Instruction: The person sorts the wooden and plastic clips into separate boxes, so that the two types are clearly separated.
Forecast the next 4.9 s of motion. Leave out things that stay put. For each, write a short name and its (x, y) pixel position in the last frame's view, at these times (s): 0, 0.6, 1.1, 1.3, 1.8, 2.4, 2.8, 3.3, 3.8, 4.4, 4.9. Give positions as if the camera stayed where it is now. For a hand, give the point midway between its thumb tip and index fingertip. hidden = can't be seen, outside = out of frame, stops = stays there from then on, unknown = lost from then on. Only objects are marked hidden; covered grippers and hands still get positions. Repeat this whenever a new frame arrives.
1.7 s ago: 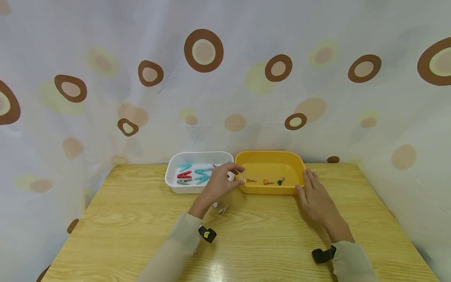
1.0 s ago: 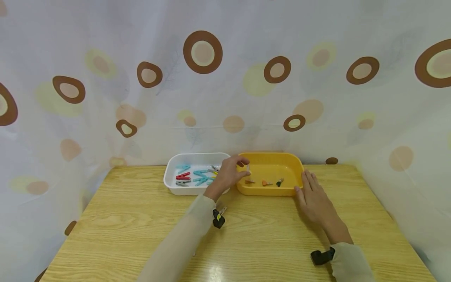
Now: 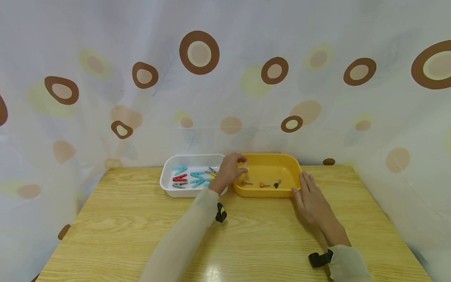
small wooden clip with white decoration: (189, 253) (189, 253) (189, 253) (189, 253) (189, 253) (189, 253) (189, 253) (189, 253) (189, 253) (190, 251) (198, 242)
left hand: (251, 164) (249, 164) (244, 167) (239, 170) (228, 182) (212, 196) (203, 208) (197, 225) (200, 240) (199, 245) (206, 235)

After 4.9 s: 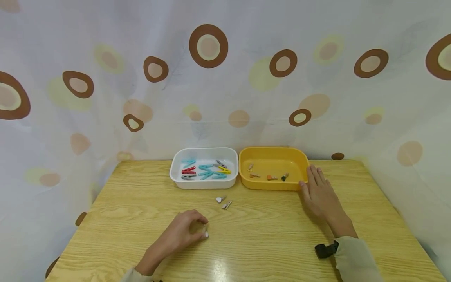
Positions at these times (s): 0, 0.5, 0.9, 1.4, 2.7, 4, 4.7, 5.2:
small wooden clip with white decoration: (206, 231) (220, 216) (230, 203) (241, 188) (258, 165) (258, 170) stops
left hand: (214, 226) (226, 212) (236, 199) (246, 185) (263, 163) (264, 159) (258, 162) (249, 171)

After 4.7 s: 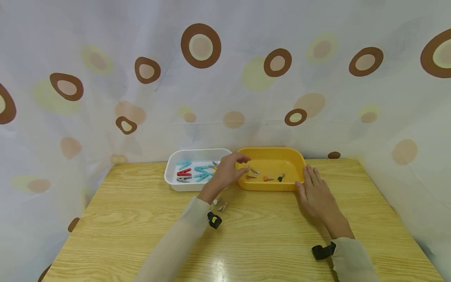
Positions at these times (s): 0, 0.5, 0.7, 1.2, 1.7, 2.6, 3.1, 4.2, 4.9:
wooden clip with white heart: (216, 201) (216, 201) (216, 201) (216, 201) (216, 201) (217, 202) (216, 201) (234, 190) (256, 173)
left hand: (254, 163) (245, 173) (241, 176) (229, 184) (222, 193) (222, 200) (221, 200) (239, 190) (261, 173)

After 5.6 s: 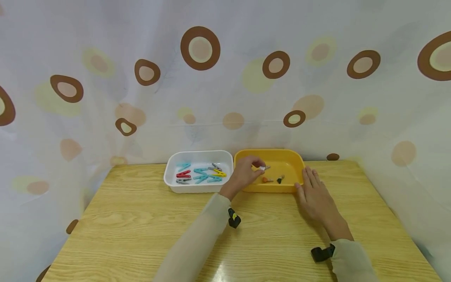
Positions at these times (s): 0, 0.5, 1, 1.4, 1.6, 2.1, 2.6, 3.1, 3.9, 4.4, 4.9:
small pale wooden clip: (222, 208) (222, 208) (222, 208) (222, 208) (222, 208) (222, 208) (222, 208) (222, 208) (222, 208) (222, 207) (230, 200)
left hand: (269, 168) (271, 168) (271, 167) (267, 166) (265, 167) (254, 175) (238, 184) (230, 194) (228, 206) (227, 204) (234, 198)

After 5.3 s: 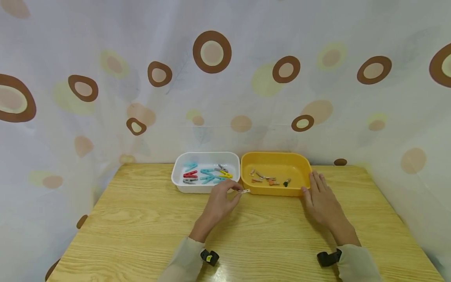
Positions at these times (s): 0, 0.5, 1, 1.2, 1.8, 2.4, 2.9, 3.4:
small pale wooden clip: (245, 191) (258, 177) (266, 168) (268, 166) (273, 162) (270, 172) stops
left hand: (247, 190) (258, 175) (269, 167) (271, 165) (274, 161) (275, 161) (266, 161) (244, 170)

